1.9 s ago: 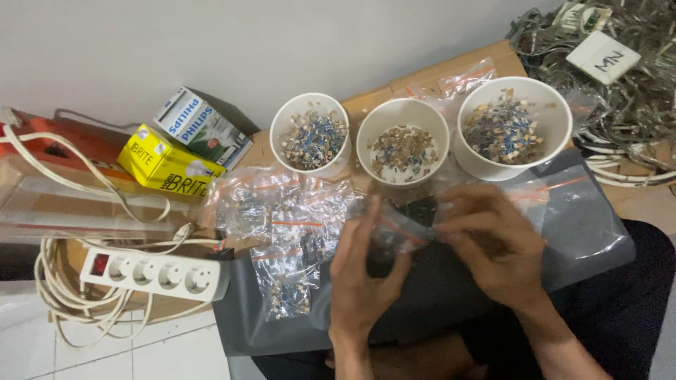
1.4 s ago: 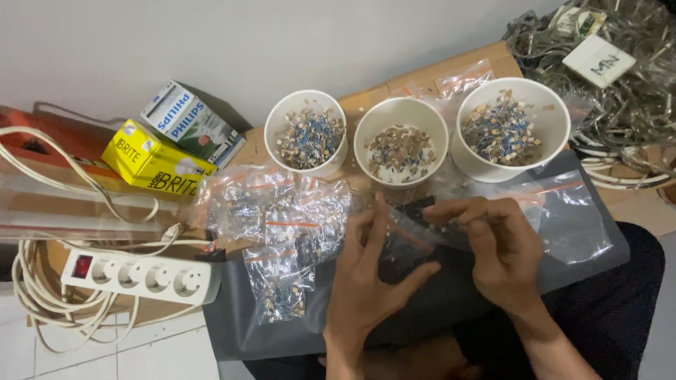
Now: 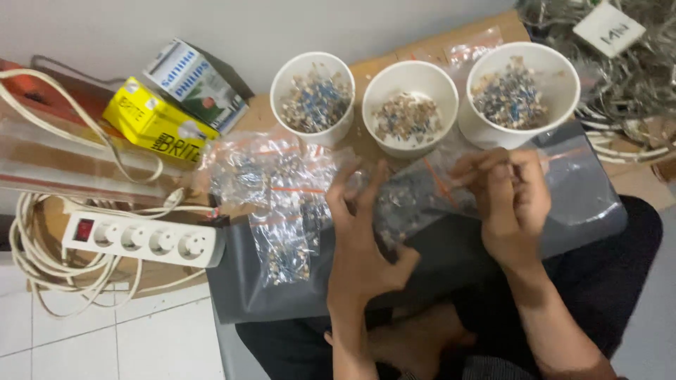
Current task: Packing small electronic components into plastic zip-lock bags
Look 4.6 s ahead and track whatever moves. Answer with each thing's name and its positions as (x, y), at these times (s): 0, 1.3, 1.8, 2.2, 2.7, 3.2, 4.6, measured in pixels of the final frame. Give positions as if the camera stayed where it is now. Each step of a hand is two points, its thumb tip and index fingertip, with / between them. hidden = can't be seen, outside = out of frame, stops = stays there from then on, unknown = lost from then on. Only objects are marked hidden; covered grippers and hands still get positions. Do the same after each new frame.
clear zip-lock bag with orange seal: (414, 197) (406, 207) (408, 202) (403, 202) (409, 216) (410, 213) (386, 197)
left hand: (397, 241)/(385, 167) (432, 217)/(403, 169) (430, 216)/(402, 170) (423, 217)/(400, 169) (434, 229)/(413, 177) (432, 221)/(412, 174) (422, 211)/(349, 154)
right hand: (499, 167)/(485, 169) (462, 182)/(454, 179) (443, 187)/(429, 178) (439, 189)/(435, 189) (453, 182)/(465, 166) (435, 207)/(449, 180) (435, 224)/(430, 217)

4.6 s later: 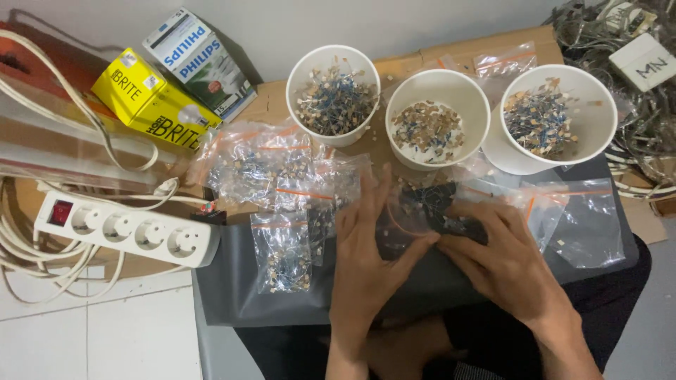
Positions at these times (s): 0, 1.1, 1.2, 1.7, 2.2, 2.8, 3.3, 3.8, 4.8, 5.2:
clear zip-lock bag with orange seal: (401, 220) (393, 217) (395, 215) (404, 223) (368, 220) (424, 231) (429, 232) (419, 232) (443, 207) (441, 208)
left hand: (437, 237)/(366, 170) (428, 222)/(378, 169) (429, 225)/(383, 173) (431, 230)/(395, 178) (397, 222)/(348, 182) (441, 247)/(418, 187) (446, 252)/(427, 188) (434, 247)/(408, 189) (441, 244)/(416, 188) (449, 252)/(419, 191)
right hand: (444, 248)/(440, 240) (467, 248)/(443, 232) (479, 244)/(449, 226) (427, 227)/(429, 223) (416, 242)/(422, 230) (450, 236)/(450, 228) (433, 233)/(433, 230) (424, 258)/(406, 254) (498, 201)/(482, 200) (491, 199)/(477, 196)

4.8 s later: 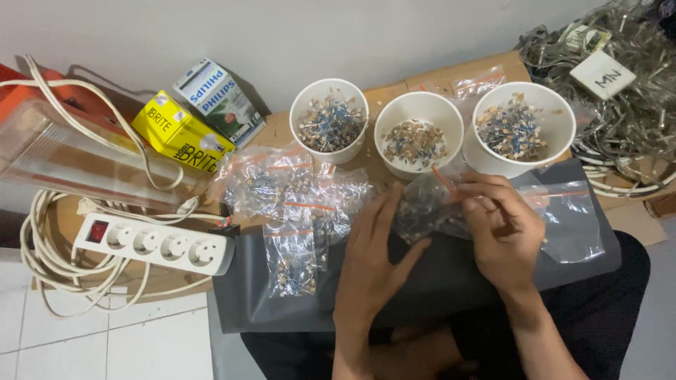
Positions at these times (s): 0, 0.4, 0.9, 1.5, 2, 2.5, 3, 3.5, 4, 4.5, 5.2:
clear zip-lock bag with orange seal: (426, 205) (423, 205) (390, 225) (398, 218) (395, 223) (397, 227) (398, 230) (398, 231) (401, 233) (412, 229) (398, 224)
left hand: (426, 238)/(398, 188) (434, 245)/(400, 189) (404, 225)/(386, 194) (407, 234)/(391, 190) (399, 232)/(392, 186) (427, 243)/(388, 187) (434, 245)/(392, 185) (436, 249)/(390, 185) (436, 252)/(383, 181) (448, 266)/(388, 183) (427, 243)/(373, 182)
right hand: (471, 196)/(459, 196) (465, 194)/(453, 192) (442, 220)/(431, 212) (412, 224)/(409, 217) (425, 210)/(420, 202) (418, 213)/(408, 200) (443, 199)/(429, 186) (479, 186)/(456, 187) (462, 215)/(441, 212) (440, 216)/(425, 216) (445, 218)/(428, 197)

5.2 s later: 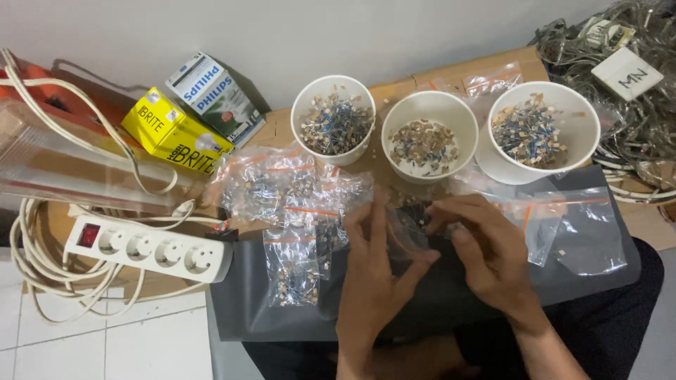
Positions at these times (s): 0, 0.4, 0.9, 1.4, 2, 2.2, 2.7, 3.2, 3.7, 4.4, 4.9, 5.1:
clear zip-lock bag with orange seal: (405, 234) (418, 243) (426, 243) (417, 243) stops
left hand: (436, 255)/(378, 189) (447, 263)/(391, 191) (454, 272)/(399, 191) (446, 264)/(393, 190) (442, 260)/(390, 189) (443, 260)/(390, 189) (443, 258)/(389, 188) (442, 258)/(391, 187) (447, 263)/(391, 189) stops
right hand: (456, 230)/(437, 207) (444, 229)/(446, 224) (453, 229)/(463, 206) (471, 238)/(449, 220) (464, 254)/(433, 236) (464, 245)/(432, 229) (471, 228)/(450, 215) (480, 236)/(453, 216) (473, 221)/(452, 213) (448, 248)/(451, 237) (444, 247)/(436, 224) (435, 257)/(433, 211)

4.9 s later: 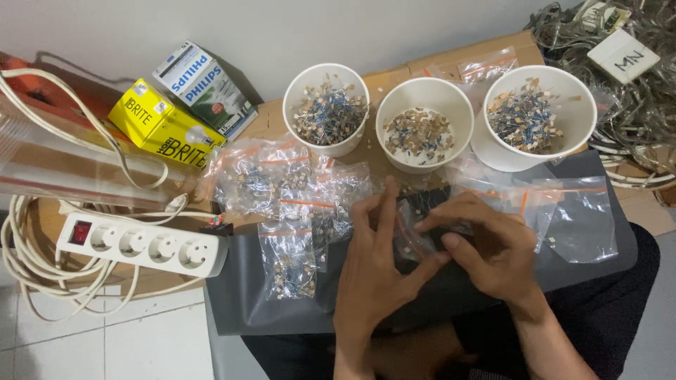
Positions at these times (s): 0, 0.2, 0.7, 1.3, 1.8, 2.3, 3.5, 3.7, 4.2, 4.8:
clear zip-lock bag with orange seal: (413, 234) (413, 233) (412, 235) (412, 226) (415, 222) (424, 208) (380, 217) (409, 216) stops
left hand: (447, 255)/(389, 179) (444, 256)/(389, 181) (441, 256)/(390, 180) (438, 252)/(393, 181) (420, 239)/(405, 186) (417, 240)/(405, 184) (397, 226)/(367, 192) (419, 228)/(394, 189) (425, 233)/(399, 186) (421, 234)/(387, 182)
right hand: (442, 237)/(433, 214) (433, 247)/(430, 201) (426, 251)/(420, 221) (425, 236)/(426, 205) (424, 242)/(433, 208) (457, 208)/(438, 199) (427, 207)/(423, 201) (431, 209)/(428, 186) (441, 209)/(441, 202) (453, 192)/(456, 195)

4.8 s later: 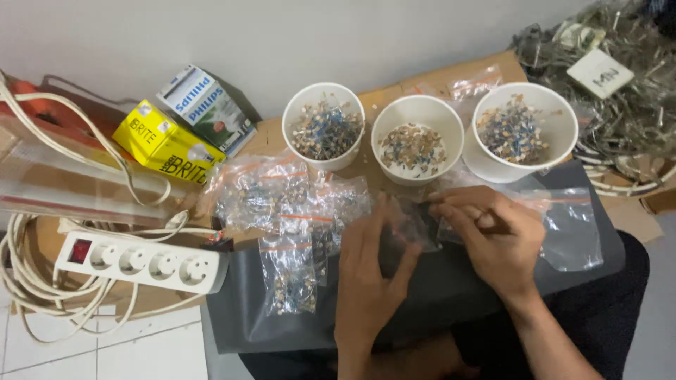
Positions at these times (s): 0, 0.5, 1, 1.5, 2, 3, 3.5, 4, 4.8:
clear zip-lock bag with orange seal: (406, 228) (400, 246) (411, 243) (411, 239) (416, 241) (412, 242) (404, 234) (421, 208) (395, 240)
left hand: (416, 246)/(382, 197) (393, 282)/(376, 195) (449, 274)/(382, 195) (435, 257)/(403, 204) (442, 263)/(392, 196) (437, 255)/(401, 201) (419, 254)/(387, 197) (406, 241)/(374, 198) (409, 245)/(375, 199)
right hand: (445, 204)/(448, 208) (440, 216)/(439, 213) (452, 211)/(448, 210) (437, 235)/(443, 232) (435, 236)/(429, 236) (427, 237)/(423, 240) (415, 251)/(404, 240) (464, 204)/(450, 197) (465, 252)/(435, 224)

